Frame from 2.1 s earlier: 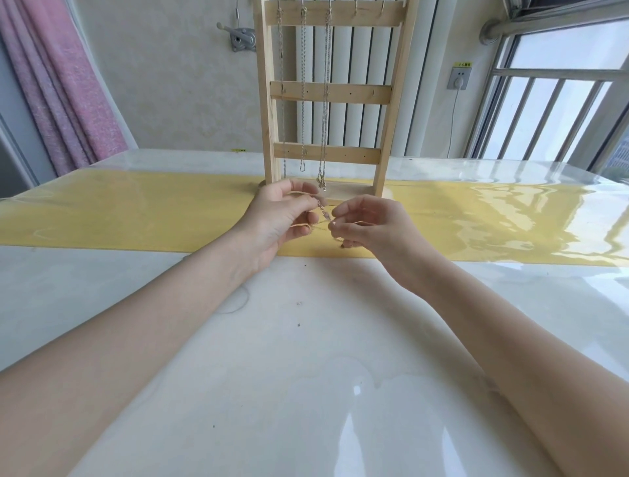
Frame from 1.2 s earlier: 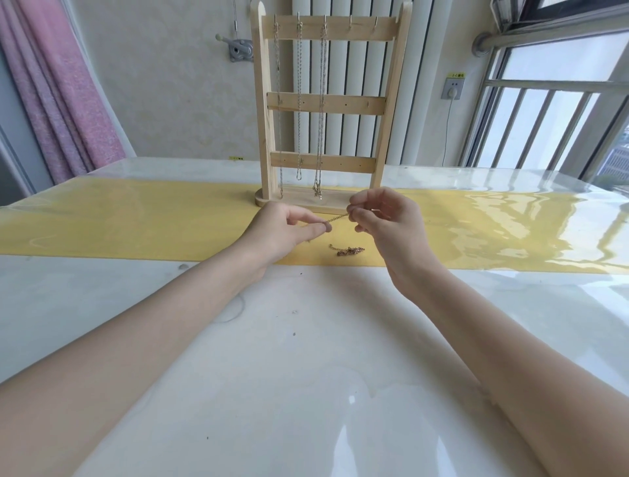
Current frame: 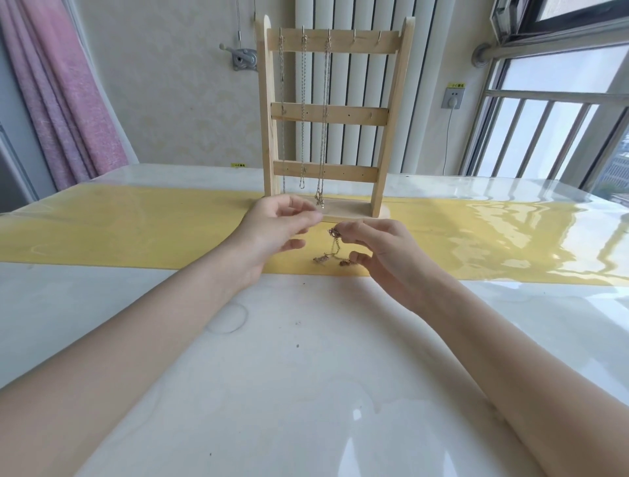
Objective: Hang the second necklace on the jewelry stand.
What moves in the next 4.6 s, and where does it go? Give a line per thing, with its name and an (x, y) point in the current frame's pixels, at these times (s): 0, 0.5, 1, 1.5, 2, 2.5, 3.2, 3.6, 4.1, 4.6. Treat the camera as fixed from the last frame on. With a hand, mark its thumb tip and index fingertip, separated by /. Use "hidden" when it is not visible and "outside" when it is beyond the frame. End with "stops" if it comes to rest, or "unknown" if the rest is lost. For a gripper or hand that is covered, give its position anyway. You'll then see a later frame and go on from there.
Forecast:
thin chain necklace with pendant: (333, 244) (337, 246) (332, 251) (336, 253) (329, 255) (326, 261) (330, 256) (325, 257) (337, 268) (327, 258)
left hand: (322, 214)/(319, 213) (337, 227)/(338, 228) (329, 229)/(331, 234) (335, 239)/(333, 234) (328, 237)/(328, 228) (333, 239)/(323, 228) (334, 240)/(339, 220) (330, 240)/(334, 221) (339, 262)/(349, 237) (330, 242)/(330, 226)
right hand: (335, 229)/(332, 238) (337, 225)/(331, 236) (330, 234)/(336, 243) (337, 240)/(342, 251) (330, 240)/(350, 227) (330, 253)/(343, 239) (341, 237)/(351, 224) (329, 245)/(337, 222) (335, 246)/(341, 227) (332, 256)/(330, 240)

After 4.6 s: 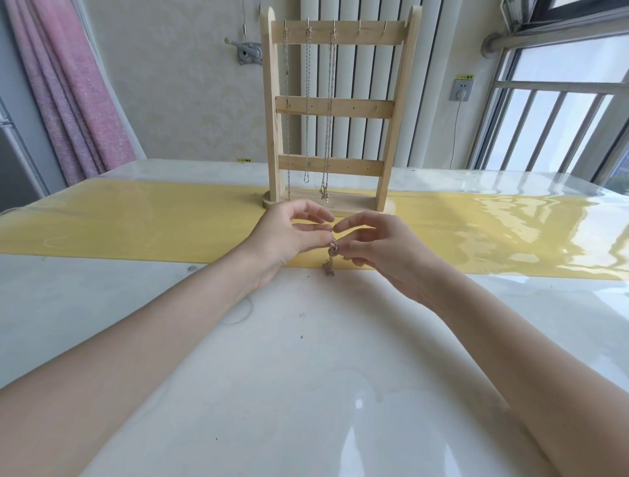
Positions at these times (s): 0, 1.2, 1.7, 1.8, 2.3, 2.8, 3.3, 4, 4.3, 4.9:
thin chain necklace with pendant: (331, 252) (329, 251) (336, 248) (340, 251) (328, 242) (335, 217) (332, 247) (335, 247) (336, 241) (341, 238)
left hand: (335, 236)/(334, 219) (330, 229)/(326, 231) (339, 226)/(332, 218) (342, 230)/(337, 221) (327, 217)/(321, 204) (319, 216)/(336, 214) (340, 230)/(340, 228) (337, 228)/(330, 222) (332, 238)/(336, 230) (345, 230)/(345, 240)
right hand: (336, 249)/(334, 233) (332, 245)/(331, 249) (341, 242)/(351, 245) (344, 238)/(352, 240) (332, 247)/(345, 250) (350, 217)/(354, 216) (339, 231)/(344, 226) (338, 252)/(332, 252) (343, 237)/(345, 241) (350, 215)/(351, 226)

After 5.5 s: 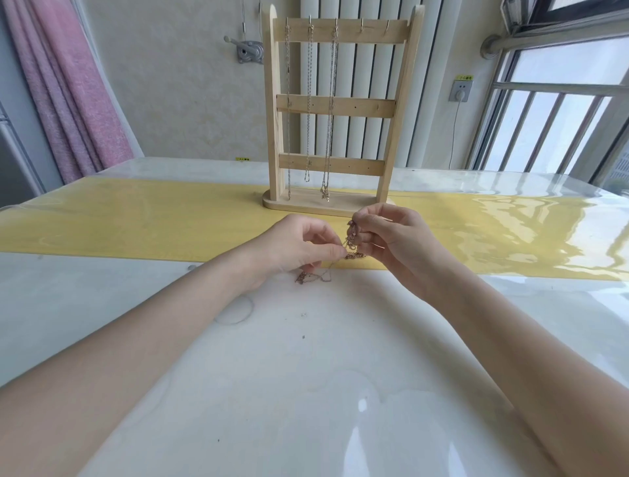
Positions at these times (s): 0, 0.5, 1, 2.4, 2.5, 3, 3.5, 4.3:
thin chain necklace with pendant: (350, 239) (343, 241) (332, 257) (335, 245) (338, 247) (332, 240) (344, 237) (345, 238)
left hand: (349, 250)/(343, 251) (342, 238)/(343, 235) (336, 244)/(333, 246) (343, 232)/(333, 233) (342, 232)/(336, 233) (343, 223)/(337, 225) (341, 227)/(339, 229) (345, 234)/(340, 221)
right hand: (351, 217)/(356, 220) (348, 221)/(353, 223) (334, 247)/(341, 227) (337, 226)/(347, 246) (337, 232)/(341, 244) (339, 232)/(355, 243) (343, 231)/(348, 235) (345, 224)/(353, 233)

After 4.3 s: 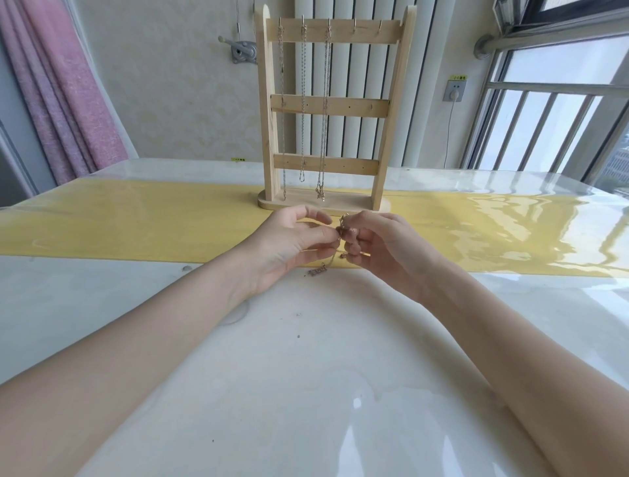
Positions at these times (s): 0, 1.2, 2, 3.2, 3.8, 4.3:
thin chain necklace with pendant: (340, 237) (324, 246) (325, 233) (327, 223) (330, 226) (340, 241)
left hand: (340, 233)/(334, 221) (331, 220)/(330, 222) (322, 214)/(316, 211) (324, 213)/(337, 222) (329, 203)/(338, 217) (339, 214)/(338, 216)
right hand: (339, 223)/(347, 232) (337, 236)/(342, 223) (349, 206)/(348, 207) (347, 226)/(350, 233) (328, 228)/(323, 236) (339, 222)/(336, 230)

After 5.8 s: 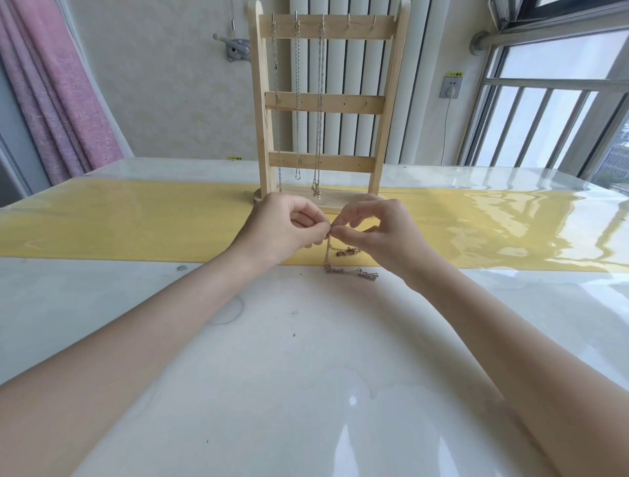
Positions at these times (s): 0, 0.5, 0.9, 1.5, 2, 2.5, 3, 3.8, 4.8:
thin chain necklace with pendant: (328, 254) (337, 251) (334, 253) (336, 258) (329, 258) (331, 262) (331, 269) (337, 272) (329, 264)
left hand: (328, 228)/(329, 229) (335, 224)/(335, 224) (332, 225)/(333, 230) (346, 220)/(341, 235) (331, 224)/(334, 235) (331, 229)/(332, 234) (322, 245)/(325, 253) (326, 245)/(320, 245) (326, 240)/(324, 230)
right hand: (327, 230)/(330, 231) (335, 219)/(337, 232) (333, 224)/(333, 236) (333, 228)/(323, 242) (334, 230)/(349, 215) (330, 241)/(341, 216) (326, 251)/(332, 226) (321, 242)/(325, 225) (329, 241)/(336, 217)

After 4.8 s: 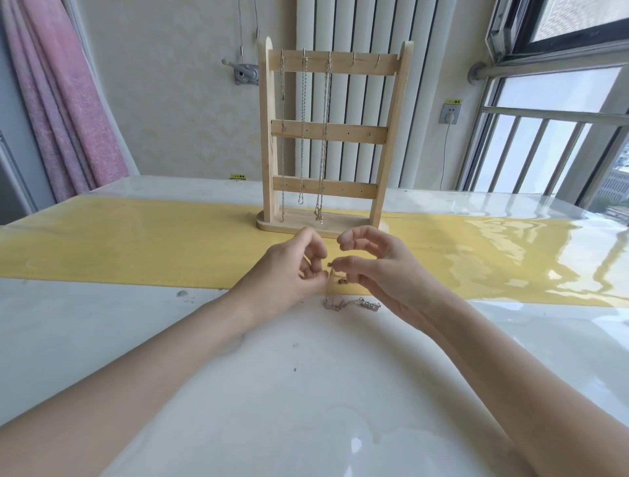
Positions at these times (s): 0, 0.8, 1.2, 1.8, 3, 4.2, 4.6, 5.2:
thin chain necklace with pendant: (331, 294) (333, 293) (332, 289) (330, 294) (327, 287) (334, 279) (336, 266) (349, 259)
left hand: (328, 269)/(327, 259) (331, 263)/(325, 247) (330, 260)/(332, 244) (331, 255)/(321, 236) (336, 246)/(314, 232) (334, 247)/(316, 238) (326, 237)/(322, 235) (332, 243)/(326, 232)
right hand: (331, 270)/(339, 247) (326, 275)/(330, 254) (336, 263)/(332, 250) (330, 266)/(332, 244) (328, 254)/(344, 230) (336, 247)/(360, 233) (340, 246)/(361, 233) (353, 246)/(363, 237)

